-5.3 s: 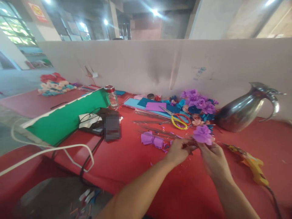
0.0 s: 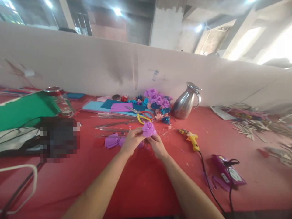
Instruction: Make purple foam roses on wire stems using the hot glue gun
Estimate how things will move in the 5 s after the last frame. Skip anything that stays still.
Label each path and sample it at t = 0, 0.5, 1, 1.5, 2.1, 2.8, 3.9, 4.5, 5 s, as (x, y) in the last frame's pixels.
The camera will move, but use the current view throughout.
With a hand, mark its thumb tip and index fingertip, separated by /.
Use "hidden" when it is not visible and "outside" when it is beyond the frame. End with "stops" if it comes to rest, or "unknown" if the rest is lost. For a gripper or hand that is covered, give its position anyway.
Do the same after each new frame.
purple foam rose: (149, 130) (146, 131) (147, 133) (149, 135) (148, 130) (146, 128) (148, 126) (155, 124) (156, 131)
left hand: (151, 134)/(153, 130) (148, 134)/(150, 129) (148, 136)/(150, 132) (148, 137)/(152, 135) (150, 135)/(150, 131) (148, 134)/(146, 132) (148, 133)/(146, 132) (151, 134)/(151, 132) unknown
right hand: (146, 135)/(145, 139) (155, 131)/(152, 133) (154, 133)/(154, 133) (156, 132)/(155, 134) (157, 130)/(156, 131) (157, 132)/(157, 129) (149, 135)/(149, 134) (154, 132)/(155, 132) (155, 132)/(155, 133)

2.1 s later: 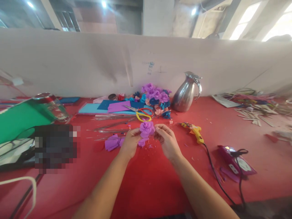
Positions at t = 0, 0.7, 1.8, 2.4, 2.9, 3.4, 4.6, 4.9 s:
purple foam rose: (147, 129) (145, 127) (147, 125) (154, 121) (156, 128) (161, 119) (149, 127) (147, 129)
right hand: (156, 128)/(155, 129) (156, 129)/(157, 126) (149, 134)/(149, 132) (153, 130)/(155, 130) (155, 129)/(156, 130) (158, 125)/(158, 125) (147, 134)/(149, 130) (149, 134)/(151, 130)

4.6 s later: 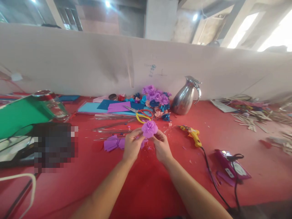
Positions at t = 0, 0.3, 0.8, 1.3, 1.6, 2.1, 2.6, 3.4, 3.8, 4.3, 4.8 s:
right hand: (147, 136)/(149, 132) (149, 135)/(151, 132) (153, 135)/(153, 130) (152, 133)/(152, 130) (147, 134)/(148, 134) (151, 132)/(150, 134) (149, 134)/(148, 135) (147, 137)/(147, 135) (155, 130)/(153, 132) (156, 130)/(155, 136) (151, 133)/(152, 137)

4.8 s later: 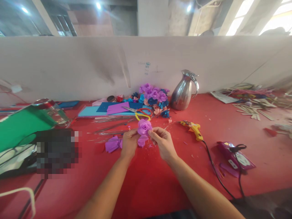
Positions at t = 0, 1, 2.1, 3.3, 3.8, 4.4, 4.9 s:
purple foam rose: (145, 127) (143, 126) (164, 102) (148, 96) hidden hidden hidden
left hand: (145, 132)/(146, 130) (143, 130)/(144, 127) (139, 132)/(144, 124) (142, 137)/(150, 131) (158, 145)/(157, 145) (153, 141)/(152, 145) (122, 125)/(123, 124)
right hand: (149, 131)/(150, 135) (157, 127)/(155, 130) (170, 104)/(170, 104) (157, 119)/(154, 126) unknown

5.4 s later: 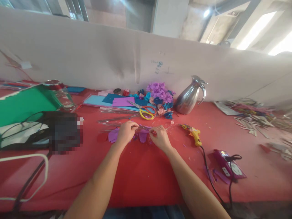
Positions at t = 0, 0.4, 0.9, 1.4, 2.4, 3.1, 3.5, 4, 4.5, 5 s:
purple foam petal: (143, 132) (146, 129) (150, 127) (144, 129) (142, 133) (142, 137) (143, 137) (142, 135) (147, 133) (146, 132)
left hand: (137, 127)/(140, 128) (141, 132)/(144, 127) (134, 129)/(137, 129) (136, 131)/(139, 132) (134, 132)/(137, 133) (137, 135)/(140, 136) (138, 135)/(143, 136) (138, 138)/(141, 135) (138, 138)/(141, 136) (147, 132)/(148, 133)
right hand: (152, 134)/(148, 133) (152, 131)/(150, 130) (155, 129)/(153, 128) (150, 131)/(147, 132) (148, 137)/(143, 135) (146, 142)/(142, 142) (145, 139)/(144, 141) (146, 136)/(145, 137) (153, 130)/(150, 129) (148, 130)/(149, 128)

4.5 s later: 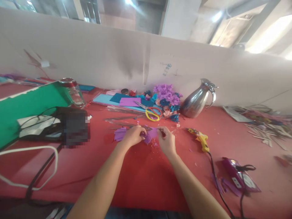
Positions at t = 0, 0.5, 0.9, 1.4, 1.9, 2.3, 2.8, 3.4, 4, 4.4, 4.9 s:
purple foam petal: (152, 134) (152, 132) (154, 133) (153, 133) (154, 130) (139, 119) (150, 125) (151, 126) (152, 126) (144, 121) (146, 122)
left hand: (143, 138)/(146, 136) (153, 133)/(153, 134) (153, 134)/(154, 135) (157, 133)/(154, 135) (156, 130)/(155, 131) (141, 118)/(139, 118) (151, 125)/(149, 125) (153, 126)/(150, 125) (154, 125)/(150, 124) (146, 120)/(142, 118) (148, 121)/(144, 119)
right hand: (159, 131)/(156, 130) (154, 131)/(154, 128) (154, 132)/(153, 132) (155, 132)/(153, 132) (156, 128)/(154, 130) (176, 129)/(172, 128) (175, 131)/(172, 132) (171, 132)/(169, 134) (177, 133)/(175, 135) (171, 136)/(169, 138) (174, 136)/(170, 137)

